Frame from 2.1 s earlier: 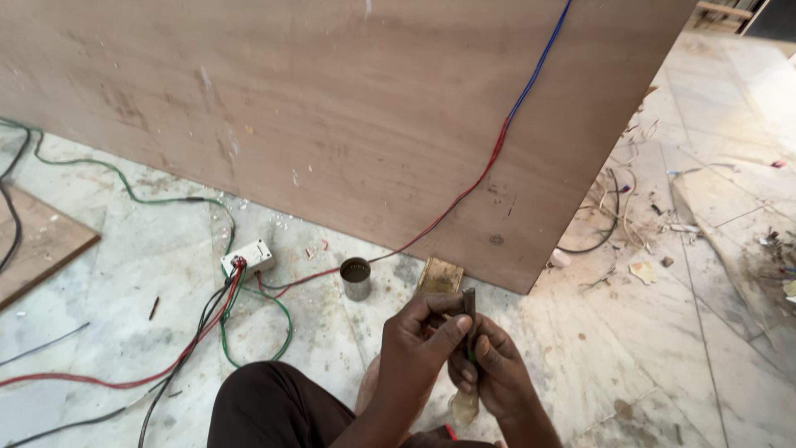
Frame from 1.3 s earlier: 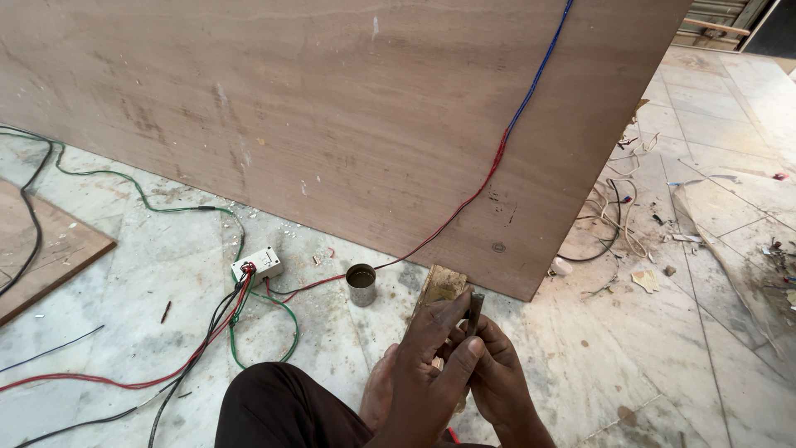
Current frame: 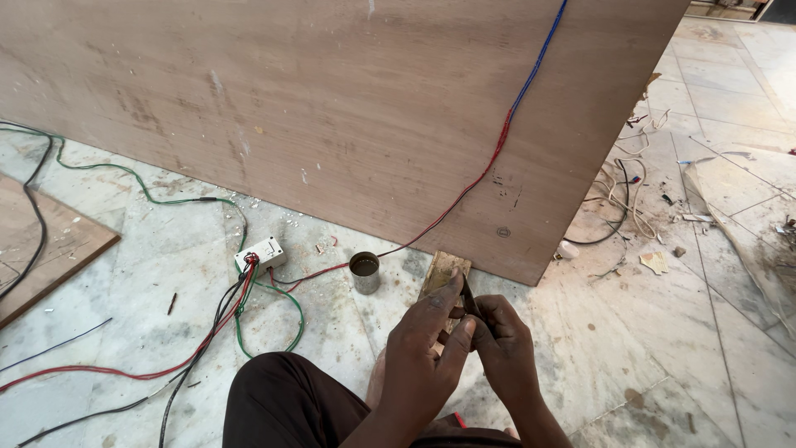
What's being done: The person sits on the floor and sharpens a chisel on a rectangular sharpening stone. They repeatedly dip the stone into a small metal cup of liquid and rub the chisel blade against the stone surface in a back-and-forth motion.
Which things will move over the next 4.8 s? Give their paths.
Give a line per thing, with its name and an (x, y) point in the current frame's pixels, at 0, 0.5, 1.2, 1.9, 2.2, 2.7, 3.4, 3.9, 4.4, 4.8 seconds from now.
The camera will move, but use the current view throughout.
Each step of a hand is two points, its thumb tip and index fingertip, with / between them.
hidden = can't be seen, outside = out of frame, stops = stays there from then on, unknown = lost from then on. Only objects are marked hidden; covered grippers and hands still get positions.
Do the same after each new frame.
chisel with green and pale handle: (481, 330) (479, 337) (480, 340) (492, 342) (482, 335) (473, 339) (463, 332) (399, 267) (391, 270) (466, 312)
left hand: (470, 325)/(457, 277) (476, 334)/(440, 261) (474, 340)/(453, 281) (392, 330)/(398, 324) (395, 328)/(403, 317) (398, 333)/(410, 324) (396, 325)/(397, 323) (398, 312)/(397, 309) (401, 310)/(398, 307) (406, 316)/(406, 310)
right hand: (470, 318)/(467, 311) (490, 319)/(472, 317) (495, 325)/(470, 317) (496, 315)/(476, 323) (487, 311)/(469, 321) (476, 313)/(461, 324) (451, 326)/(450, 328) (383, 275)/(380, 271) (381, 271)/(373, 271) (450, 314)/(445, 304)

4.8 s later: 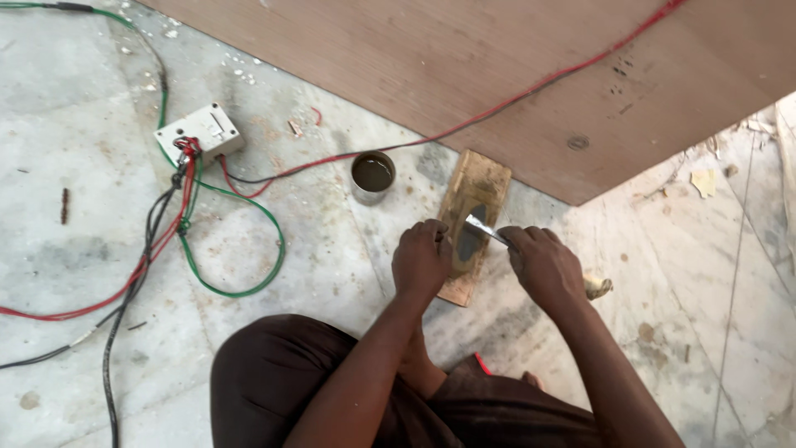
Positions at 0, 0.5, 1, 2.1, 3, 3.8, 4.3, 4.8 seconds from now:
chisel with green and pale handle: (536, 254) (530, 277) (523, 279) (520, 278) (536, 274) (540, 265) (539, 252) (545, 246)
left hand: (446, 241)/(443, 231) (449, 245)/(445, 235) (448, 245)/(444, 236) (460, 250)/(459, 243) (471, 291)/(475, 249) (474, 291)/(478, 248) (480, 281)/(479, 233) (486, 266)/(488, 222)
right hand: (512, 252)/(505, 235) (510, 266)/(506, 252) (503, 272)/(502, 253) (503, 265)/(498, 253) (503, 266)/(499, 260) (508, 263)/(504, 254) (507, 249)/(506, 239) (511, 240)/(509, 233)

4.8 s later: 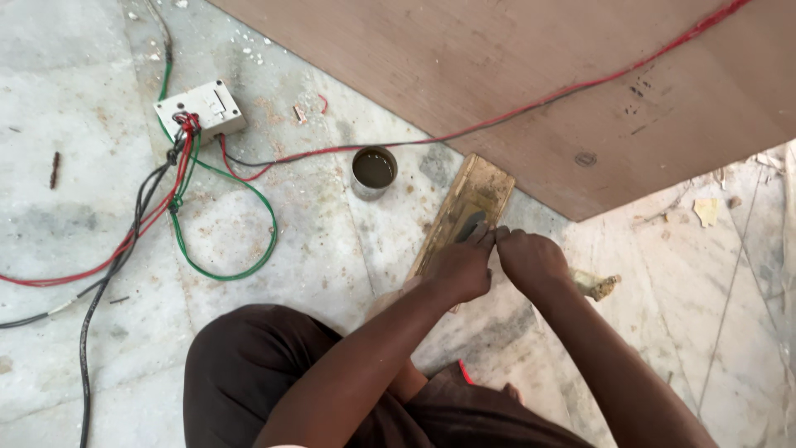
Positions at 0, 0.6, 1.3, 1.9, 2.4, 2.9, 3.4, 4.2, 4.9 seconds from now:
chisel with green and pale handle: (546, 260) (536, 294) (541, 281) (534, 295) (536, 274) (543, 261) (541, 263) (476, 213) (445, 198)
left hand: (484, 275)/(491, 230) (469, 310)/(480, 258) (475, 286)/(490, 240) (466, 303)/(482, 259) (471, 279)/(486, 244) (479, 266)/(494, 227) (477, 274)/(487, 245) (379, 162)/(362, 131) (375, 172)/(383, 154)
right hand: (512, 250)/(510, 242) (502, 286)/(501, 272) (505, 265)/(508, 258) (500, 276)/(503, 272) (503, 261)/(505, 256) (510, 245)/(512, 242) (505, 254)/(505, 249) (446, 204)/(446, 196) (419, 195)/(407, 188)

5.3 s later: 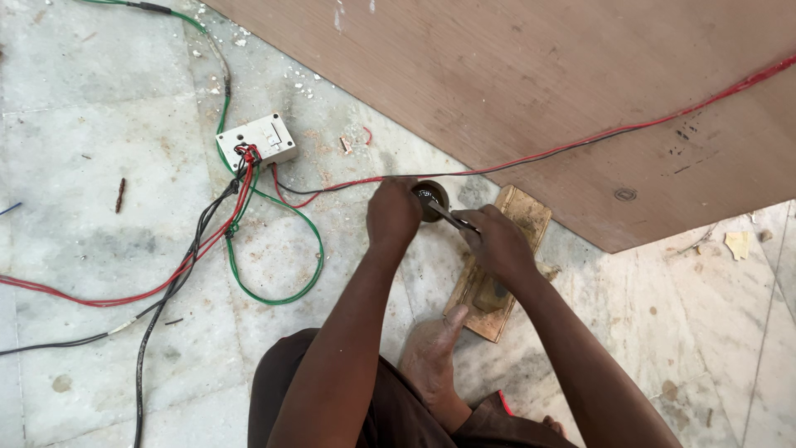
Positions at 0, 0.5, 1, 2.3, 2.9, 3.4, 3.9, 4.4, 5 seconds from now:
chisel with green and pale handle: (490, 239) (587, 314) (589, 336) (485, 240) (568, 291) (579, 330) (573, 326) (575, 315) (576, 320)
left hand: (410, 194)/(415, 183) (431, 191)/(426, 174) (434, 202)/(427, 184) (415, 210)/(424, 194) (403, 196)/(404, 187) (409, 196)/(406, 181) (445, 197)/(446, 181) (507, 343)/(521, 294) (508, 343)/(517, 292)
right hand: (465, 233)/(458, 214) (560, 301)/(542, 276) (565, 322)/(547, 293) (458, 228)/(446, 215) (541, 284)/(540, 265) (559, 313)/(548, 296) (550, 309)/(547, 291) (540, 301)/(536, 287) (551, 312)/(531, 286)

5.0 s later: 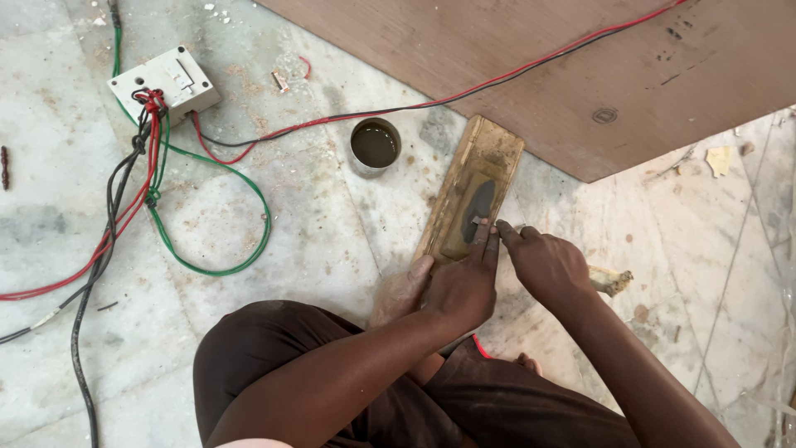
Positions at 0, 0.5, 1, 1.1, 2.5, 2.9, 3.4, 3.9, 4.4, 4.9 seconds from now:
chisel with green and pale handle: (550, 254) (551, 247) (545, 251) (546, 248) (545, 265) (543, 258) (542, 235) (537, 272) (543, 254) (548, 236)
left hand: (479, 285)/(487, 230) (484, 283)/(483, 227) (472, 283)/(481, 228) (473, 274)/(484, 218) (474, 292)/(497, 223) (471, 290)/(487, 225) (479, 262)/(492, 201) (470, 297)/(486, 229) (468, 281)/(488, 220) (482, 261)/(495, 201)
right hand: (524, 247)/(503, 221) (518, 245)/(507, 225) (512, 248)/(505, 229) (512, 242)/(508, 226) (510, 256)/(509, 244) (511, 246)/(511, 233) (512, 226)/(513, 216) (502, 261)/(503, 244) (507, 246)/(508, 235) (516, 223)/(516, 216)

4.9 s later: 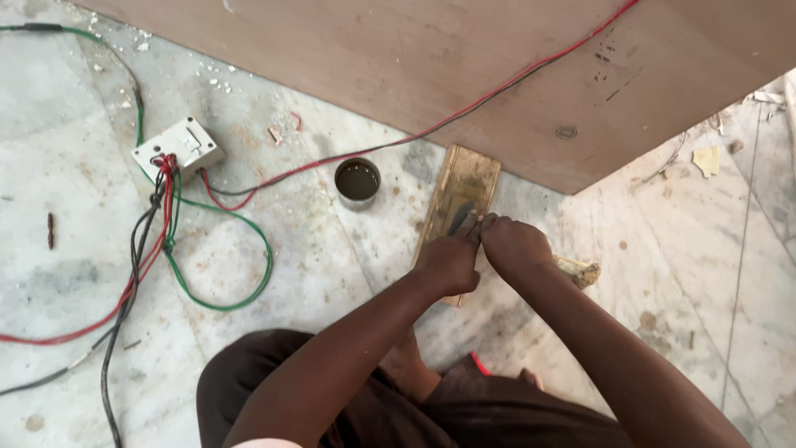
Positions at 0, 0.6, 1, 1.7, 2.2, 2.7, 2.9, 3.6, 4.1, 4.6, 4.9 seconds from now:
chisel with green and pale handle: (530, 248) (525, 288) (525, 284) (524, 284) (527, 279) (527, 254) (524, 291) (527, 254) (528, 290) (524, 280) (522, 292)
left hand: (468, 275)/(476, 218) (452, 318)/(471, 254) (455, 309)/(471, 247) (453, 311)/(470, 247) (457, 306)/(476, 243) (458, 277)/(473, 227) (450, 312)/(470, 251) (465, 294)/(474, 234) (457, 324)/(471, 253) (465, 311)/(473, 244) (459, 322)/(469, 254)
right hand: (498, 237)/(499, 231) (493, 282)/(492, 265) (493, 275)/(493, 263) (490, 277)/(490, 262) (492, 267)/(494, 254) (493, 247)/(495, 239) (487, 286)/(489, 269) (491, 256)/(493, 253) (492, 273)/(494, 264) (488, 269)/(491, 267) (484, 280)/(484, 272)

